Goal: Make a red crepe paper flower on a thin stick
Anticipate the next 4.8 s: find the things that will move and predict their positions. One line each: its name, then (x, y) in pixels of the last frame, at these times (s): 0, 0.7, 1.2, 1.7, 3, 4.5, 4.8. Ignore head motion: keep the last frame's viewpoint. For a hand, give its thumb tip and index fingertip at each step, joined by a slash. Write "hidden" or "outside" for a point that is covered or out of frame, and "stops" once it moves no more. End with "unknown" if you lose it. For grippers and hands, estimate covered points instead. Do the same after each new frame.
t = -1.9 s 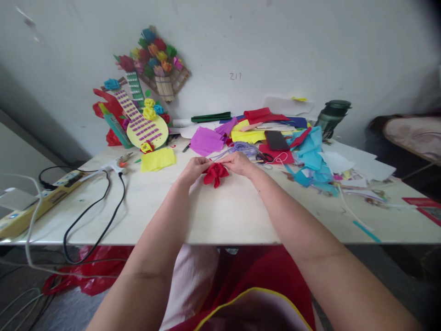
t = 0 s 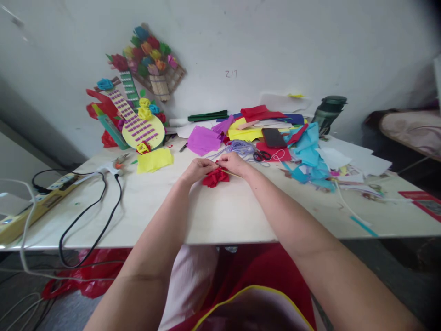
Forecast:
red crepe paper flower: (215, 177) (211, 172) (211, 172) (211, 170) (210, 173) (208, 164) (210, 163)
thin wooden stick: (228, 172) (219, 160) (219, 162) hidden (217, 163) (229, 152) (223, 147)
left hand: (220, 168)/(218, 169) (214, 163)/(211, 166) (214, 163)/(210, 166) (208, 167)/(208, 166) (206, 166)/(212, 162) (200, 163)/(206, 155) (205, 162)/(206, 148)

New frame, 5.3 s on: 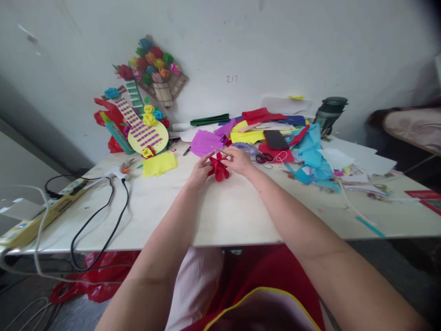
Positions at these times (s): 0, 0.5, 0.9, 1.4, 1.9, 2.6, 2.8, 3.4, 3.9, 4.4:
red crepe paper flower: (218, 166) (218, 173) (218, 174) (218, 177) stops
thin wooden stick: (223, 153) (223, 154) (225, 153) (223, 156) (223, 155) (221, 163) (218, 164) stops
left hand: (215, 169)/(215, 152) (213, 161)/(217, 158) (215, 164)/(214, 165) stops
right hand: (222, 161)/(222, 160) (221, 162)/(220, 162) (219, 163)/(219, 164) (218, 164)/(218, 165) (223, 148)/(223, 159) (220, 163)/(215, 163) (220, 165)/(214, 164) stops

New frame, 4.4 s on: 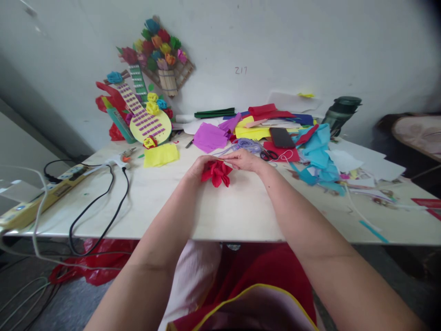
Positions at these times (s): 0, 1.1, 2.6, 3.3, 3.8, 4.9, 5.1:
right hand: (225, 162)/(217, 160) (222, 160)/(219, 163) (224, 163)/(222, 165) (226, 164)/(223, 168) (227, 164)/(221, 163) (227, 159)/(219, 158) (228, 158)/(221, 157)

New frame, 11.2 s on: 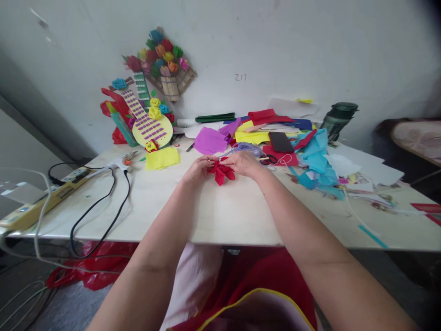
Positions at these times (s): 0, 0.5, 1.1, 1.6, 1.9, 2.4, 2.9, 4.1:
thin wooden stick: (222, 162) (222, 164) (224, 163) (238, 155) (229, 149) (225, 148) (224, 150) (225, 157)
right hand: (227, 164)/(220, 163) (227, 165)/(220, 164) (227, 163)/(224, 154) (239, 158)/(240, 158) (232, 157)/(232, 158) (229, 161)/(226, 158) (229, 161)/(226, 159) (226, 158)/(222, 158)

